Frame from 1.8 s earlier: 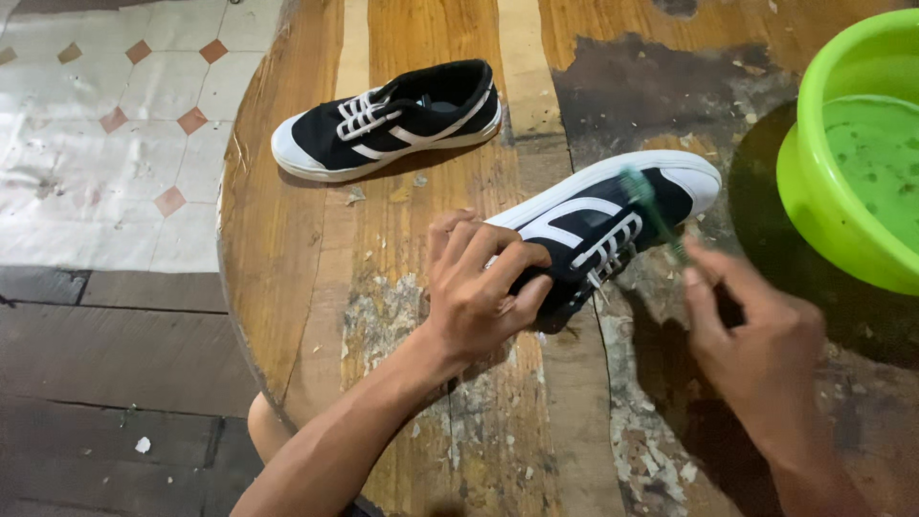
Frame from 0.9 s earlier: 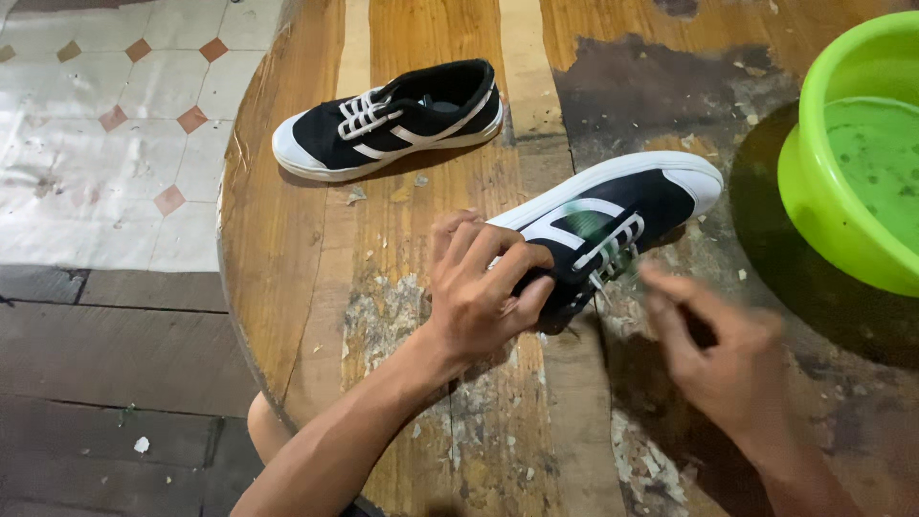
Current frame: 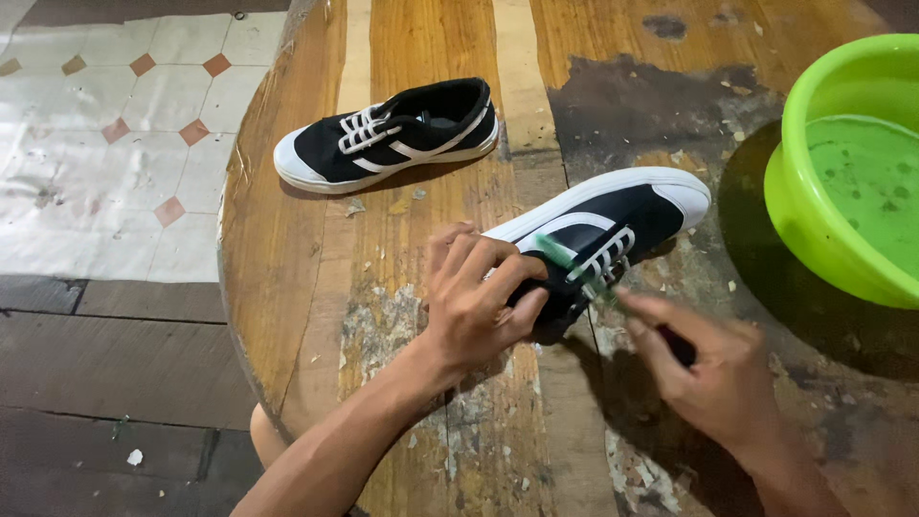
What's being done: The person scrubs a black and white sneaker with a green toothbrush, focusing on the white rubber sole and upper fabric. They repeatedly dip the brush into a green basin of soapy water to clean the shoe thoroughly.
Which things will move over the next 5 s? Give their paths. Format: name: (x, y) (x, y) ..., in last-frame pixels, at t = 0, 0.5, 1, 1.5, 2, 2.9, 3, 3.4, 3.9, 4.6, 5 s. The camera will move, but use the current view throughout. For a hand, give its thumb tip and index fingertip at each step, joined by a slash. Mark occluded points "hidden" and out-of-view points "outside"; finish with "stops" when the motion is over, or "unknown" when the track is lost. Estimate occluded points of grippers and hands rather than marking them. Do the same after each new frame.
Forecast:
black and white sneaker: (589, 244) (582, 248) (584, 243) (585, 244) (587, 242) (580, 260) (579, 259) (577, 257) (570, 248) (561, 257) (553, 257)
green toothbrush: (586, 277) (643, 244) (593, 270) (661, 234) (613, 255) (621, 261) (619, 262) (642, 254) (596, 275) (587, 281) (582, 280)
left hand: (539, 273)/(536, 273) (534, 271)/(533, 271) (533, 268)/(532, 272) (536, 270)/(533, 273) (536, 272)/(535, 274) (506, 241)/(517, 244) (504, 243)/(517, 244) (498, 241)/(516, 241) (490, 246)/(513, 239) (488, 248)/(504, 236) (483, 242)/(498, 231)
right hand: (637, 327)/(628, 292) (664, 305)/(661, 265) (635, 321)/(627, 287) (687, 287)/(681, 254) (653, 305)/(647, 272) (660, 313)/(652, 279) (664, 311)/(654, 279) (671, 310)/(664, 278) (640, 322)/(630, 289) (625, 324)/(618, 295) (632, 320)/(620, 295)

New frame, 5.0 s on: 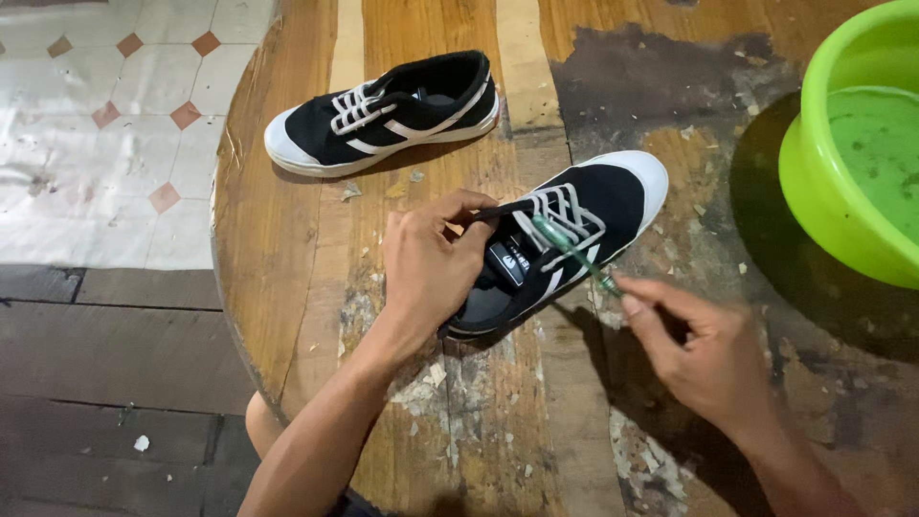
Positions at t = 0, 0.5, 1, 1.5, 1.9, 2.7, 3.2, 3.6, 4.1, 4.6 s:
green toothbrush: (586, 263) (593, 260) (629, 237) (621, 246) (592, 257) (581, 255) (579, 258) (579, 263) (569, 260) (570, 261)
left hand: (482, 225)/(497, 213) (485, 226)/(500, 216) (504, 255)/(484, 250) (485, 254)/(484, 286) (522, 262)/(530, 236) (519, 249)/(491, 220) stops
right hand: (638, 304)/(626, 278) (639, 301)/(627, 275) (665, 286)/(656, 258) (663, 294)/(652, 262) (638, 304)/(628, 276) (617, 304)/(601, 268) (618, 304)/(596, 270) (617, 303)/(593, 276) (608, 309)/(592, 278) (610, 312)/(594, 277)

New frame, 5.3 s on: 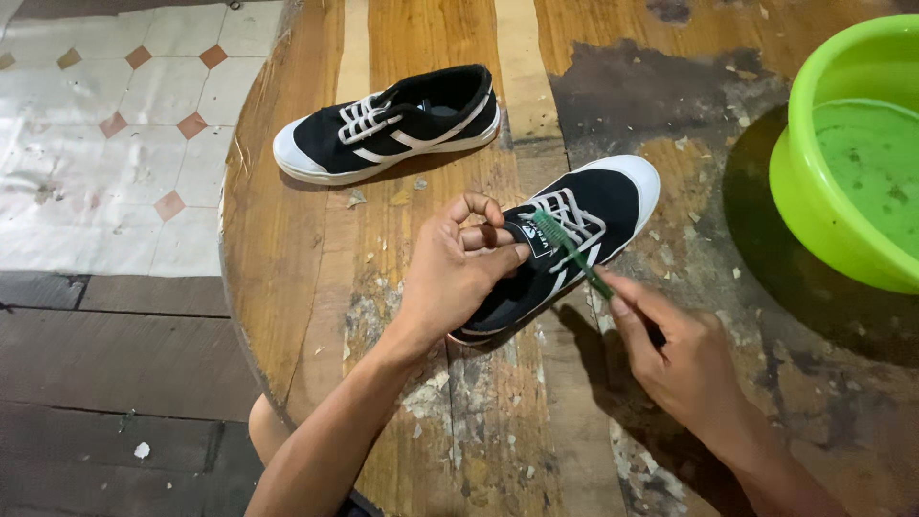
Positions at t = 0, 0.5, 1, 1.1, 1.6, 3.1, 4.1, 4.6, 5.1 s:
black and white sneaker: (557, 244) (557, 244) (564, 234) (561, 233) (556, 248) (545, 248) (552, 248) (544, 241) (536, 235)
green toothbrush: (580, 258) (583, 257) (667, 217) (665, 219) (626, 234) (576, 260) (637, 231) (596, 256) (639, 220)
left hand: (525, 251)/(497, 229) (525, 248)/(497, 231) (559, 288)/(556, 250) (546, 284)/(561, 256) (510, 237)/(514, 202) (492, 225)/(495, 199) (511, 232)/(510, 192) (491, 224)/(503, 195) (475, 216)/(494, 188)
right hand: (615, 313)/(596, 279) (618, 313)/(601, 276) (697, 269)/(689, 234) (700, 269)/(692, 234) (652, 301)/(640, 261) (609, 319)/(593, 290) (674, 281)/(660, 246) (646, 300)/(628, 268) (669, 270)/(657, 241)

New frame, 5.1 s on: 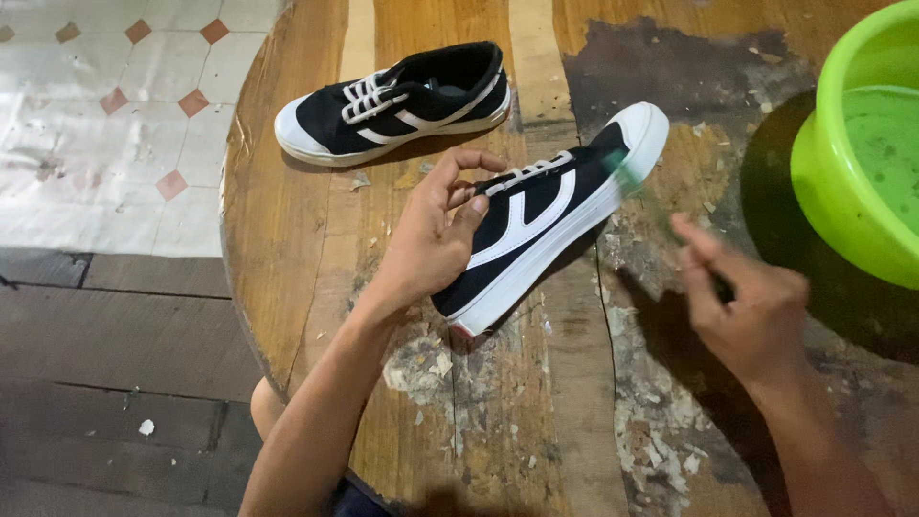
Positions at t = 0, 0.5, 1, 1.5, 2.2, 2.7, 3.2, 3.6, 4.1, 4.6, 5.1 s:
black and white sneaker: (546, 220) (533, 221) (523, 223) (548, 223) (555, 207) (555, 204) (554, 205) (563, 207) (570, 218) stops
green toothbrush: (653, 205) (608, 254) (665, 213) (644, 227) (619, 231) (554, 276) (597, 248) (562, 269) (604, 248) (554, 285) (600, 260)
left hand: (482, 199)/(504, 169) (461, 190)/(489, 165) (459, 188)/(481, 154) (484, 196)/(505, 166) (489, 190)/(494, 166) (483, 186)/(494, 169) (484, 185)/(495, 170) (496, 193)/(506, 168) (501, 200)/(507, 176) (500, 200)/(511, 183) (494, 199)/(512, 182)
right hand: (683, 258)/(672, 228) (663, 295)/(644, 257) (699, 266)/(690, 230) (676, 284)/(666, 244) (644, 294)/(636, 256) (612, 319)/(597, 291) (625, 304)/(616, 268) (609, 317)/(593, 285) (629, 306)/(617, 273) (608, 330)/(589, 296) (621, 312)/(614, 278)

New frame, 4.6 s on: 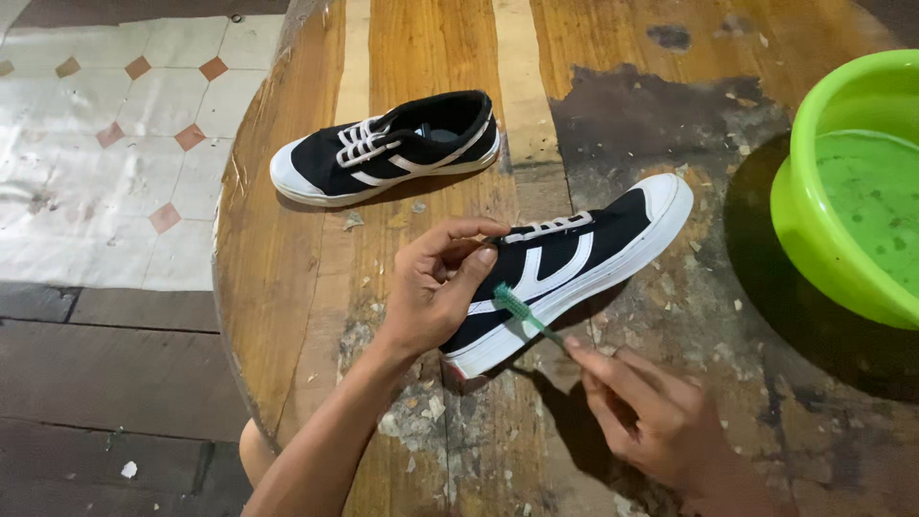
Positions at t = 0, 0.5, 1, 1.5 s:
green toothbrush: (546, 332) (590, 307) (551, 323) (577, 317)
right hand: (600, 377)/(581, 345) (613, 358)/(604, 326) (605, 368)/(590, 344) (610, 363)/(594, 331)

